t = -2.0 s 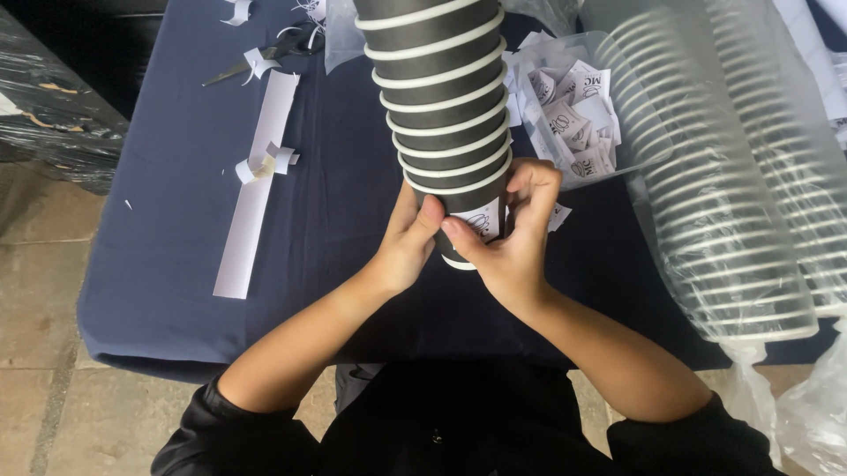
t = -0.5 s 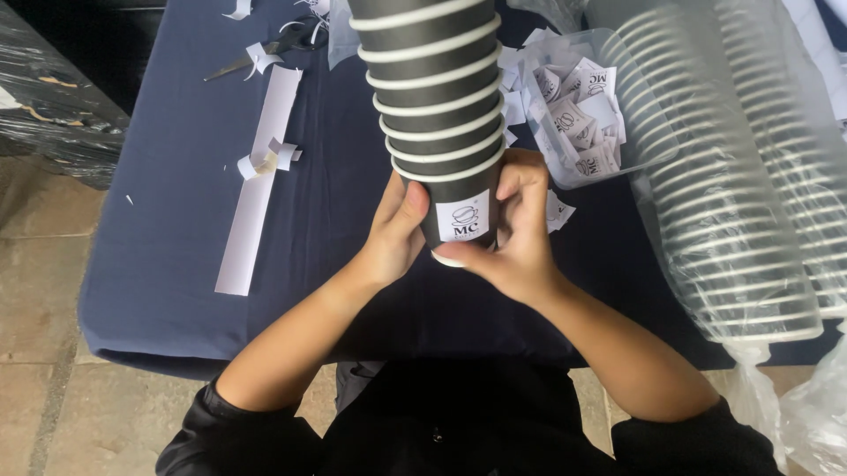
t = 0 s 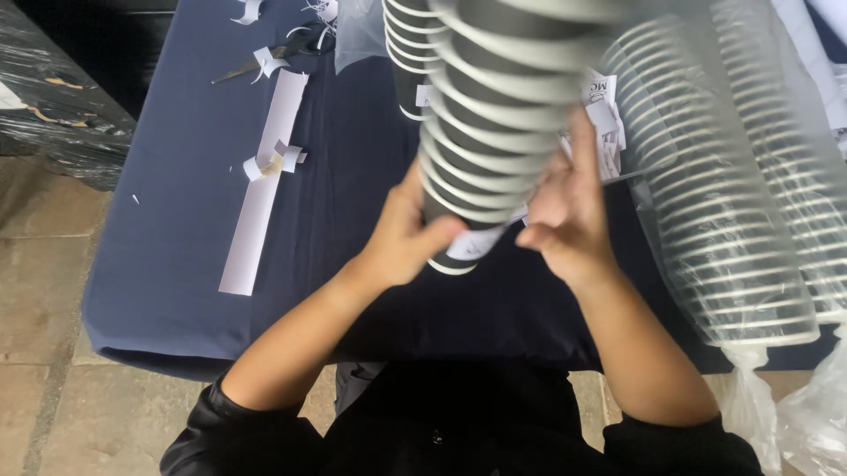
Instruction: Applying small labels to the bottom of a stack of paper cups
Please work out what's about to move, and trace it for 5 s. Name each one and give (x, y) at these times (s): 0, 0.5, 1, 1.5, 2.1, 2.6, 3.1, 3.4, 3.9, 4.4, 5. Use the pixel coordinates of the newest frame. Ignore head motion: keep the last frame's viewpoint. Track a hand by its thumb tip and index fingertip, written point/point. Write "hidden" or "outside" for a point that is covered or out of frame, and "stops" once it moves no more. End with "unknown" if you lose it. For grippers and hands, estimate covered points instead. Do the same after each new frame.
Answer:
stack of black paper cups: (503, 112) (702, 136) (516, 103) (472, 111) (491, 100) (468, 93) (461, 72) stops
black paper cup: (459, 241) (477, 235) hidden hidden hidden hidden hidden hidden hidden hidden hidden
black paper cup: hidden (585, 178) (452, 237) (445, 243) (462, 243) (445, 204) (444, 189) stops
small white MC label: hidden hidden hidden hidden hidden (514, 182) (544, 182) (544, 205) (500, 192) (501, 164) (501, 166)
left hand: (460, 229)/(458, 148) (478, 275)/(494, 195) (375, 17)/outside unknown
right hand: (515, 230)/(551, 107) (672, 200)/(657, 100) (472, 234)/(483, 140) (453, 245)/(455, 152) (521, 174)/(508, 151) (519, 181)/(517, 170) (542, 158)/(535, 150) (533, 170)/(519, 167) (516, 201)/(512, 192) (504, 197)/(506, 188) (504, 196)/(505, 188)

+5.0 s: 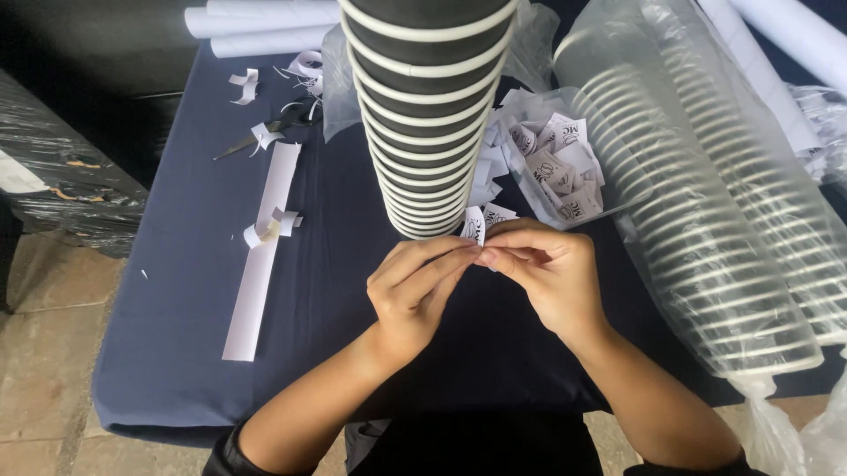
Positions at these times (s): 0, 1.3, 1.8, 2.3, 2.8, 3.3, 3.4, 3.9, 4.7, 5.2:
stack of black paper cups: (426, 112) (426, 112) (426, 112) (426, 112) (426, 112) (428, 146) (423, 153) (420, 165) (431, 171) (432, 172)
black paper cup: (425, 249) (425, 249) (425, 249) (425, 249) (425, 249) (426, 234) (426, 235) (459, 241) (452, 249) (454, 250)
small white MC label: (474, 226) (469, 227) (473, 229) (440, 220) (492, 269) (513, 236) (503, 238) (471, 260) (463, 259) (464, 257)
white label backing paper: hidden hidden (488, 256) (527, 181) hidden hidden hidden hidden hidden hidden
left hand: (476, 253)/(479, 250) (471, 253)/(475, 253) (488, 266)/(479, 250) (418, 242)/(418, 242) (478, 298)/(477, 296) (463, 243)/(408, 187) (463, 244)/(414, 187) (437, 229)/(439, 182) (434, 225)/(426, 169) (432, 227)/(425, 171)
right hand: (481, 252)/(483, 245) (483, 256)/(483, 247) (482, 259)/(484, 246) (546, 191)/(549, 180) (496, 242)/(493, 250) (522, 223)/(520, 212) (512, 227)/(512, 217) (483, 247)/(490, 242) (475, 240)/(481, 239) (477, 238)/(484, 239)

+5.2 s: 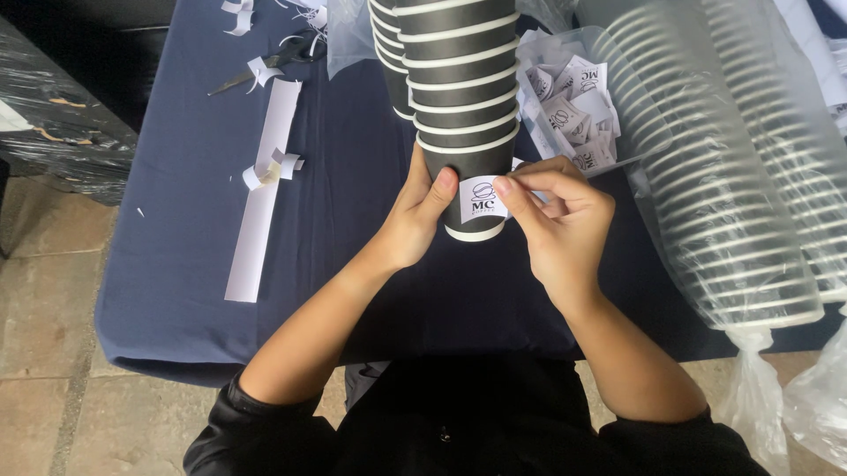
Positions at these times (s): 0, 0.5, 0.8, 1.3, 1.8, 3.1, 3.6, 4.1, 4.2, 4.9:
stack of black paper cups: (462, 95) (465, 102) (469, 106) (459, 105) (476, 106) (673, 99) (471, 109) (443, 94) (444, 92) (436, 85)
black paper cup: (471, 193) (478, 201) (485, 209) (481, 209) (487, 218) (383, 111) hidden hidden hidden hidden
black paper cup: hidden hidden hidden hidden hidden (524, 192) (436, 253) (430, 234) (431, 226) (427, 186)
small white MC label: (483, 198) (493, 205) (490, 215) (486, 213) (506, 216) (394, 143) hidden hidden hidden hidden
left hand: (453, 163)/(444, 106) (454, 180)/(448, 117) (454, 183)/(456, 122) (440, 183)/(447, 121) (448, 199)/(439, 118) (435, 167)/(377, 74) unknown
right hand: (498, 179)/(505, 180) (473, 187)/(529, 173) (531, 177)/(555, 138) (527, 194)/(551, 147) (481, 207)/(552, 145) (521, 203)/(577, 114) (435, 254)/(452, 154) (428, 239)/(452, 140) (440, 224)/(453, 136) (501, 169)/(498, 159)

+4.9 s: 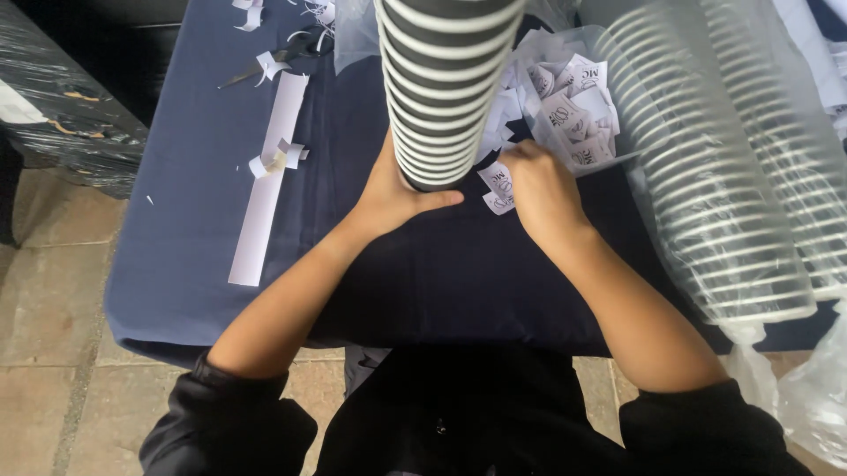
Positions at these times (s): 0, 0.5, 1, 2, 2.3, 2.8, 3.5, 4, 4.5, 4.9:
stack of black paper cups: (443, 87) (446, 87) (444, 82) (452, 57) stops
black paper cup: (433, 188) (435, 180) (434, 171) stops
small white MC label: hidden (490, 173) (494, 167) (481, 190) (468, 173) (464, 171) (462, 169) (462, 167) (477, 194) (486, 188)
white label backing paper: hidden hidden hidden hidden hidden hidden hidden hidden (521, 193) (538, 81)
left hand: (466, 198)/(407, 96) (465, 188)/(419, 104) (470, 173)/(399, 109) (483, 222)/(485, 212) (460, 201)/(459, 197) (448, 212)/(472, 194) (445, 209)/(473, 192) (445, 206)/(472, 192) (477, 209)/(482, 212) (465, 193)/(463, 188)
right hand: (506, 173)/(504, 162) (496, 151)/(485, 158) (507, 154)/(500, 159) (484, 195)/(479, 190) (492, 192)/(485, 189) (476, 206)/(476, 198) (481, 204)/(478, 196) (478, 204)/(476, 197) (506, 205)/(503, 199) (543, 113)/(531, 100)

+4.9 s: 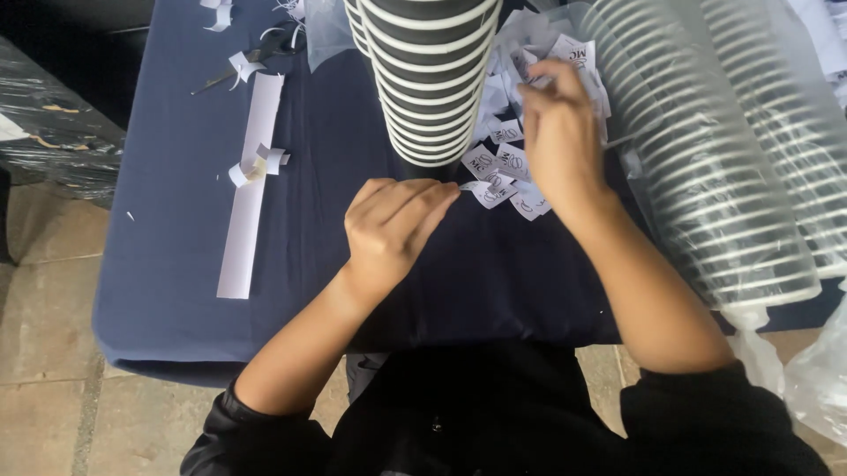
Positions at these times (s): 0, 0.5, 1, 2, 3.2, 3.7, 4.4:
stack of black paper cups: (430, 79) (430, 79) (438, 89) (420, 96) (417, 98) (405, 102) (570, 76)
black paper cup: (422, 172) (422, 172) (430, 182) (428, 182) (442, 195) (437, 198) (445, 209)
small white MC label: (475, 189) (474, 169) (480, 174) (442, 189) (453, 195) (444, 195) (460, 222)
left hand: (453, 195)/(450, 190) (450, 184)/(408, 155) (464, 178)/(421, 110) (406, 149)/(392, 91) (417, 166)/(401, 103) (386, 194)/(403, 106) (482, 223)/(418, 111)
right hand: (533, 102)/(520, 89) (487, 168)/(495, 162) (487, 173)/(490, 168) (453, 187)/(464, 187) (484, 165)/(490, 163) (459, 189)/(490, 172) (460, 201)/(537, 93)

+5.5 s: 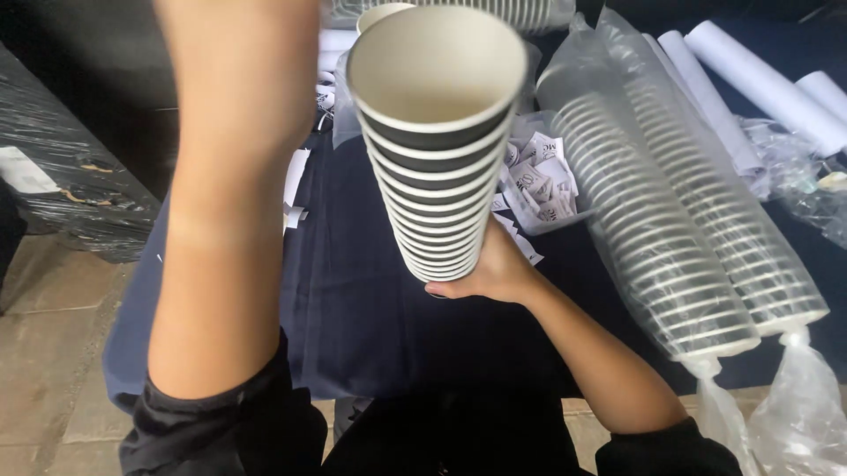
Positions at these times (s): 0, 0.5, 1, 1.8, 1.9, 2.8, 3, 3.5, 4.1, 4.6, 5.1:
stack of black paper cups: (437, 159) (436, 134) (431, 150) (430, 151) (434, 152) (415, 148) stops
small white MC label: hidden hidden (475, 228) (468, 228) (468, 227) (477, 224) (466, 222) (453, 215) stops
right hand: (432, 291)/(449, 197) (429, 272)/(446, 185) (478, 228)/(474, 216) (474, 232)/(470, 225) (471, 229)/(469, 225) (492, 223)/(482, 223) (489, 222)/(493, 208) (473, 237)/(469, 233) stops

